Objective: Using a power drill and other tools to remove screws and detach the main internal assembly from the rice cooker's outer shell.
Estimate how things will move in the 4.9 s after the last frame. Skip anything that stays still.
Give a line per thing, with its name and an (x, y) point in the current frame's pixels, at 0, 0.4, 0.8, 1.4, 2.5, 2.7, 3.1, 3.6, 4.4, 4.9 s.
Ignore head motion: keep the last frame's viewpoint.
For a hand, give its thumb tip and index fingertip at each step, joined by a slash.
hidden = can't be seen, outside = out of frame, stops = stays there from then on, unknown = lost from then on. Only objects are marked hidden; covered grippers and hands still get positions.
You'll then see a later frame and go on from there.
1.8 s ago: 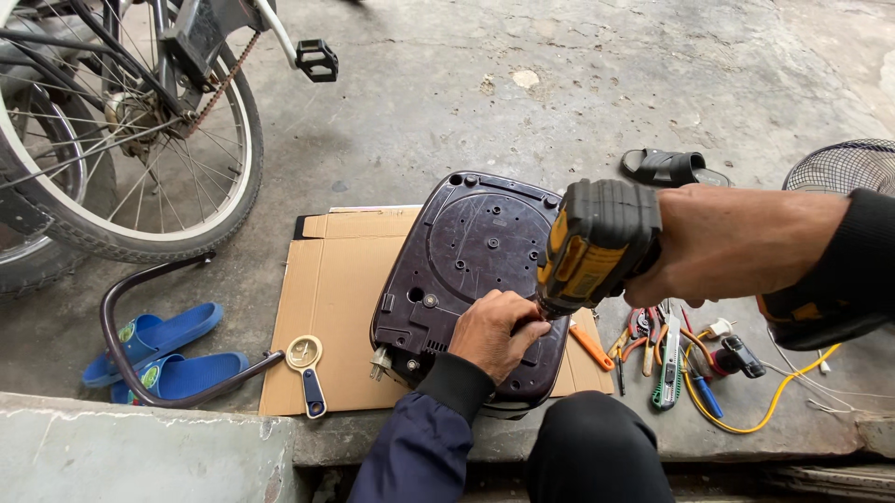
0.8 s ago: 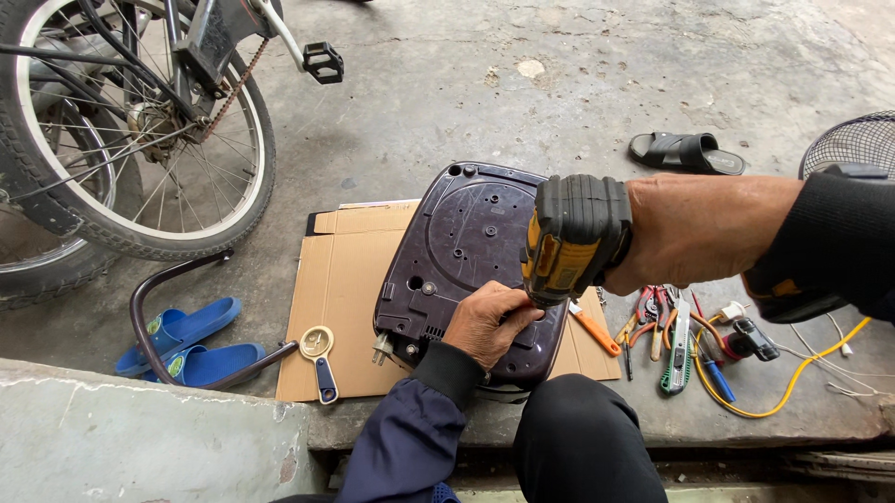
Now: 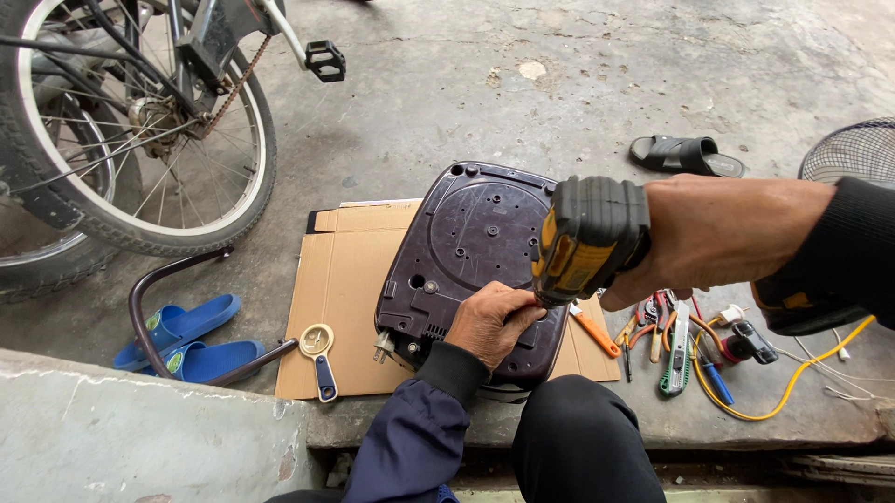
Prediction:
yellow and black cordless drill: (587, 240) (595, 238) (588, 234) (585, 237) (596, 236) (594, 236) (605, 235) (588, 234) stops
right hand: (605, 310)/(586, 273) (614, 311)/(610, 286) (611, 281)/(610, 260) (621, 295)/(592, 291) (621, 297)/(595, 280) (618, 298)/(604, 284) (623, 303)/(593, 275) (614, 297)/(591, 284) (622, 296)/(590, 284) (615, 298)/(580, 265)

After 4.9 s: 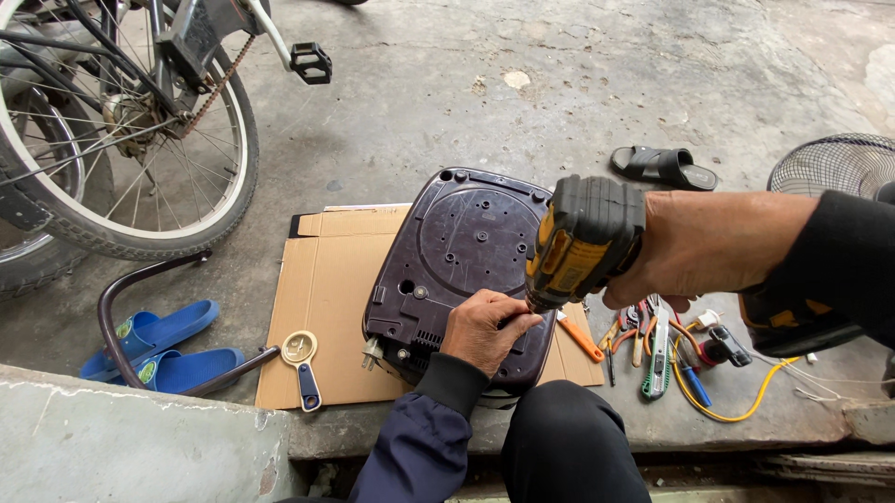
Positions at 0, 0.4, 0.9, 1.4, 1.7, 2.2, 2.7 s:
yellow and black cordless drill: (585, 240) (587, 237) (590, 237) (632, 230) (624, 228) (629, 234) (601, 229)
left hand: (537, 320)/(529, 312) (537, 319)/(529, 310) (537, 318)/(530, 305) (502, 295)/(511, 269) (528, 284)/(528, 240) (537, 301)/(541, 247) (526, 318)/(524, 307)
right hand: (606, 303)/(570, 271) (603, 303)/(572, 280) (607, 302)/(569, 272) (637, 289)/(634, 295) (657, 293)/(636, 277) (661, 294)/(644, 281) (608, 296)/(617, 295)

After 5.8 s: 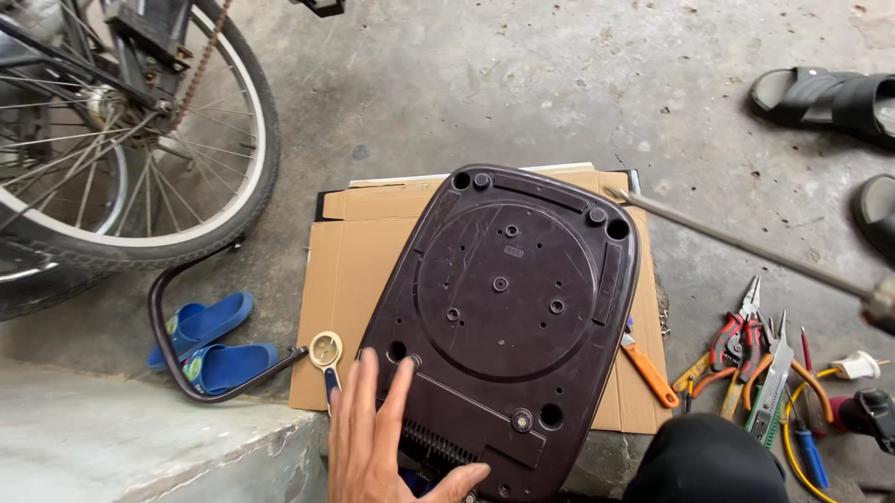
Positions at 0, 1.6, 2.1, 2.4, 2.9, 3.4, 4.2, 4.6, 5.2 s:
yellow and black cordless drill: hidden hidden (332, 354) (258, 362) (278, 354) (269, 370) (265, 373) (266, 364) (278, 363)
left hand: (483, 460)/(404, 363) (396, 423)/(389, 397) (387, 370)/(373, 382) (386, 376)/(386, 362) (388, 365)/(389, 365) (395, 362)/(389, 358) (402, 363)/(393, 366) stops

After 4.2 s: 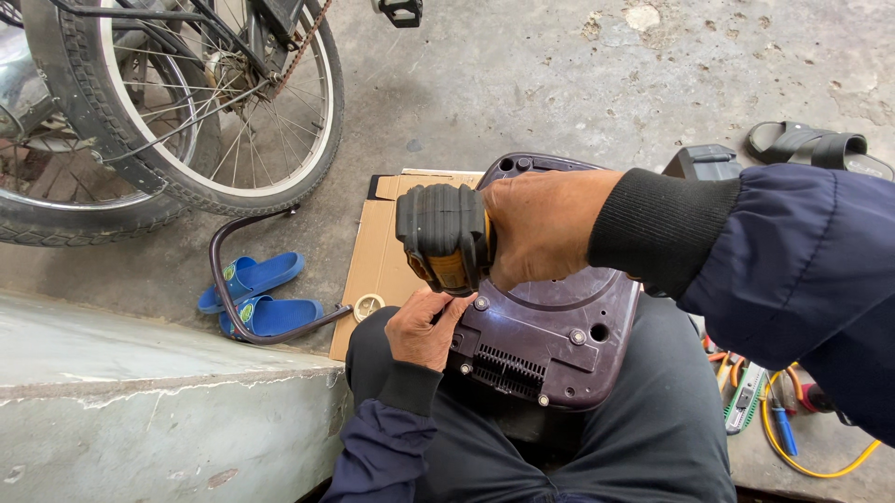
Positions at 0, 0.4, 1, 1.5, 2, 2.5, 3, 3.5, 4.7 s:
yellow and black cordless drill: (443, 238) (443, 233) (446, 236) (453, 240) (585, 149) (794, 237) (679, 276) (678, 280) (678, 288)
left hand: (469, 298)/(460, 301) (466, 298)/(458, 298) (469, 296)/(463, 297) (469, 297)/(461, 297) (509, 273)/(504, 266) (617, 328)/(616, 313) (609, 333)/(567, 337) (609, 337)/(583, 339) (603, 329)/(589, 335)
right hand: (493, 274)/(496, 270) (490, 272)/(495, 269) (503, 278)/(504, 270) (502, 284)/(502, 274) (607, 278)/(529, 232) (798, 341)/(742, 311) (708, 355)/(690, 312) (708, 361)/(695, 326) (703, 361)/(693, 320)

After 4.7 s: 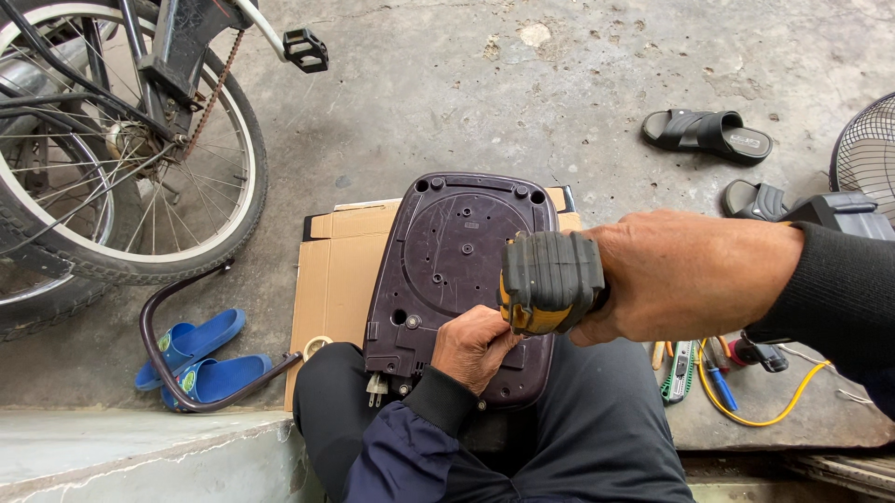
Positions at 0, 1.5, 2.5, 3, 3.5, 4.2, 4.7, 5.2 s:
yellow and black cordless drill: (551, 279) (575, 280) (561, 288) (562, 286) (557, 287) (557, 283) (556, 281) (698, 135)
left hand: (522, 327)/(512, 335) (530, 327)/(525, 323) (518, 329)/(516, 328) (521, 328)/(516, 328) (518, 330)/(519, 323) (522, 331)/(518, 327) (524, 330)/(512, 334) (569, 234)/(561, 231)
right hand: (580, 342)/(570, 305) (593, 335)/(577, 309) (587, 352)/(574, 303) (589, 343)/(565, 312) (583, 341)/(570, 306) (584, 340)/(571, 299) (580, 342)/(564, 305) (696, 236)/(649, 201)

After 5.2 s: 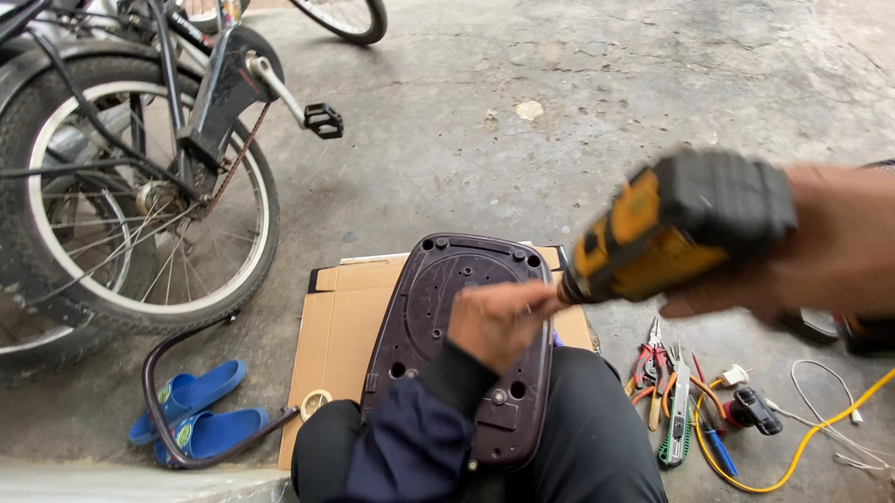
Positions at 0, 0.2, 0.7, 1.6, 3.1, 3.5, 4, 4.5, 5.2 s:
yellow and black cordless drill: (671, 228) (624, 151) (567, 171) (561, 179) (570, 176) stops
left hand: (565, 303)/(557, 299) (562, 238)/(563, 218) (547, 248)/(538, 249) stops
right hand: (675, 314)/(634, 280) (632, 224)/(601, 195) (575, 225)/(603, 215) (569, 223)/(592, 221) (583, 223)/(587, 218) stops

